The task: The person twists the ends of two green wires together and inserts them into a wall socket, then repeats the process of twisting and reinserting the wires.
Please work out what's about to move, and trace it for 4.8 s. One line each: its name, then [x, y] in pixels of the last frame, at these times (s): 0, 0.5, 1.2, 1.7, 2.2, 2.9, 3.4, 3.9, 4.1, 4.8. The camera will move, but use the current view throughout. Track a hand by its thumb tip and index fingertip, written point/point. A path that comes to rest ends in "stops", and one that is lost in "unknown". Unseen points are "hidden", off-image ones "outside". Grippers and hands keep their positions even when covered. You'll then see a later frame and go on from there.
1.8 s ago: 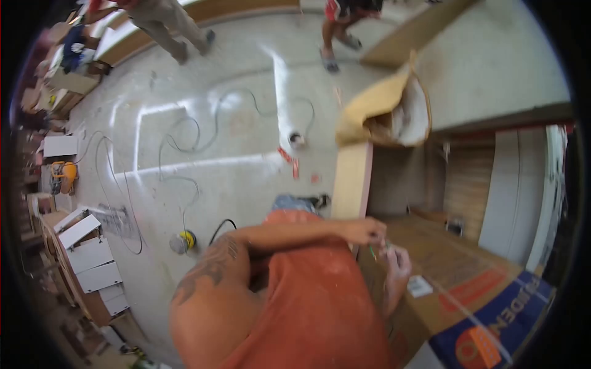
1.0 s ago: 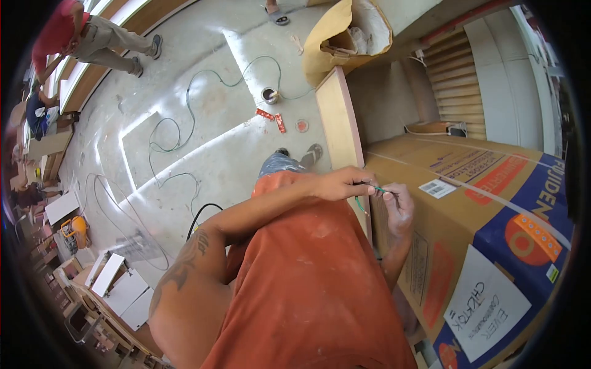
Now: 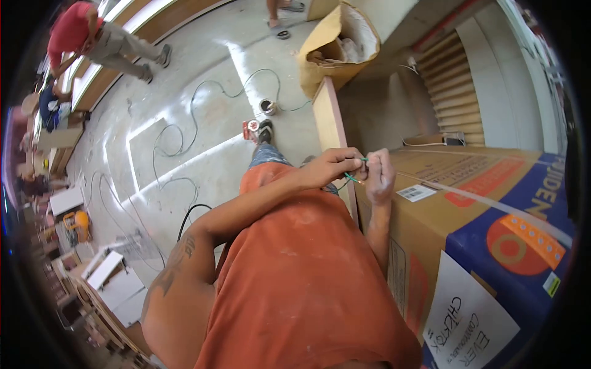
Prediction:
green two-wire cord with stripped ends: [351, 175] [355, 125] [367, 27] outside outside outside outside outside outside outside
left hand: [359, 162]/[362, 169] [359, 116]/[362, 130] [373, 28]/[372, 34] outside outside outside outside outside outside outside
right hand: [373, 156]/[369, 163] [378, 123]/[380, 114] [387, 32]/[394, 23] outside outside outside outside outside outside outside

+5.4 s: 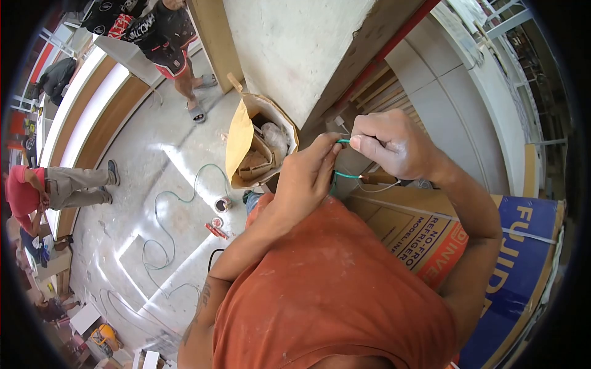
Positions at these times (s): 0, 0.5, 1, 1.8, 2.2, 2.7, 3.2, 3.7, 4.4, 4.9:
green two-wire cord with stripped ends: [341, 172] [325, 162] [312, 144] [316, 157] [303, 154] [299, 156] [305, 189] [311, 208] [294, 201] [294, 191]
left hand: [336, 148]/[339, 140] [318, 137]/[327, 142] [305, 128]/[316, 137] [318, 161]/[313, 157] [310, 159]/[306, 158] [307, 162]/[307, 161] [307, 194]/[308, 189] [304, 217]/[300, 212] [298, 208]/[295, 205] [299, 199]/[302, 203]
right hand: [357, 144]/[371, 146] [360, 137]/[355, 137] [329, 131]/[322, 133] [334, 147]/[349, 155] [325, 149]/[332, 158] [321, 160]/[331, 159] [322, 187]/[331, 194] [322, 200]/[326, 208] [309, 200]/[311, 199] [312, 196]/[322, 192]

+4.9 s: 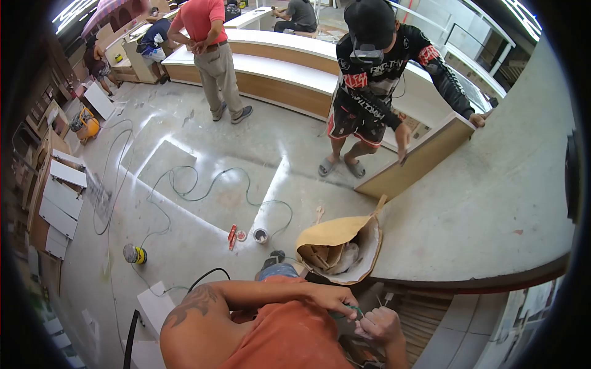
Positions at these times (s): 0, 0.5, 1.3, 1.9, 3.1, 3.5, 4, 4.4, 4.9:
green two-wire cord with stripped ends: [356, 310] [358, 307] [356, 307] [351, 309] [354, 308] [354, 311] [348, 308] [352, 290] [369, 277]
left hand: [354, 316]/[347, 318] [359, 312]/[355, 311] [354, 312]/[352, 311] [349, 313]/[347, 313] [352, 312]/[348, 308] [353, 317]/[349, 312] [349, 316]/[345, 314] [354, 285]/[357, 291] [367, 257]/[375, 260]
right hand: [359, 323]/[368, 327] [362, 318]/[369, 321] [361, 315]/[358, 318] [355, 318]/[353, 318] [358, 314]/[357, 318] [359, 320]/[357, 322] [355, 318]/[353, 318] [361, 299]/[357, 296] [363, 293]/[362, 294]

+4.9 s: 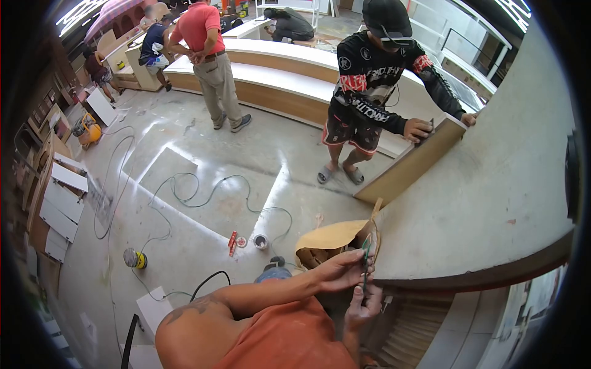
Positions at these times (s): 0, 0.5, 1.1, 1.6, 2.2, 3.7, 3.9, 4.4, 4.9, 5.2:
green two-wire cord with stripped ends: [365, 272] [369, 280] [360, 290] [358, 293] [370, 283] [365, 277] [368, 274] [347, 283] [357, 279] [371, 280]
left hand: [362, 251]/[370, 255] [371, 261]/[376, 271] [385, 271]/[386, 277] [380, 269]/[386, 268] [371, 249]/[396, 246] [379, 240]/[388, 239] [382, 234]/[390, 242] [369, 254]/[372, 264] [362, 245]/[376, 247] [377, 248]/[389, 245]
right hand: [359, 288]/[359, 289] [374, 307]/[376, 297] [326, 299]/[328, 293] [325, 307]/[323, 304] [354, 303]/[352, 298] [356, 294]/[347, 292] [358, 293]/[351, 293] [355, 307]/[349, 307] [357, 297]/[350, 297] [370, 301]/[360, 300]

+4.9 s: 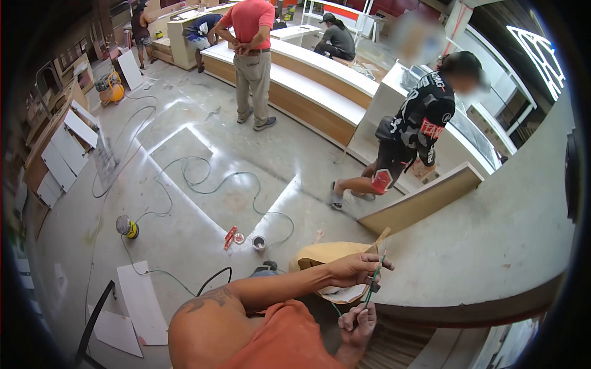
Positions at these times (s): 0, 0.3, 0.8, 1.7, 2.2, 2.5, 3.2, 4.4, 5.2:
green two-wire cord with stripped ends: [369, 293] [381, 296] [387, 301] [377, 291] [385, 305] [398, 319] [374, 349] [363, 352] [352, 357]
left hand: [381, 263]/[391, 267] [393, 269]/[401, 268] [402, 269]/[407, 272] [397, 280]/[399, 282] [397, 279]/[397, 287] [397, 270]/[398, 276] [369, 345]/[365, 349] [342, 349]/[345, 346] [345, 354]/[338, 350]
right hand: [367, 310]/[358, 310] [377, 315]/[367, 313] [378, 318]/[369, 317] [368, 304]/[373, 298] [385, 307]/[390, 301] [410, 331]/[421, 325] [415, 356]/[425, 347] [380, 356]/[384, 353] [379, 352]/[378, 351]

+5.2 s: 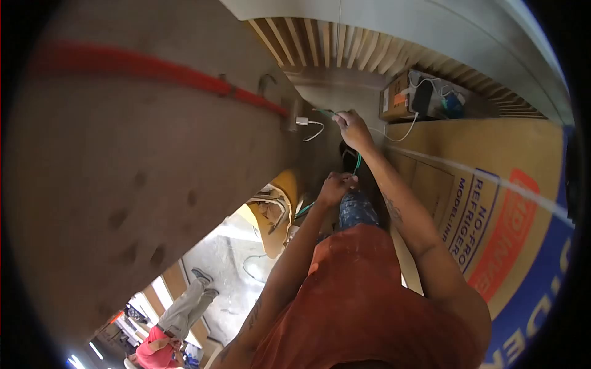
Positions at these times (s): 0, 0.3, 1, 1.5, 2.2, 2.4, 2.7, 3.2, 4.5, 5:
green two-wire cord with stripped ends: [357, 161] [350, 151] [343, 148] [339, 149] [339, 150] [338, 150] [337, 148] [338, 148] [370, 182] [284, 323]
left hand: [354, 178]/[353, 183] [348, 166]/[349, 174] [342, 161]/[343, 167] [339, 163]/[339, 169] [339, 160]/[339, 167] [338, 160]/[338, 168] [338, 157]/[338, 164] [338, 156]/[339, 166] [342, 195]/[337, 184] [261, 329]/[258, 317]
right hand: [338, 117]/[336, 117] [330, 109]/[329, 109] [323, 108]/[321, 108] [321, 110]/[320, 109] [307, 109]/[311, 108] [306, 108]/[309, 108] [305, 110]/[308, 109] [304, 111]/[307, 110] [369, 149]/[363, 149] [287, 328]/[288, 323]

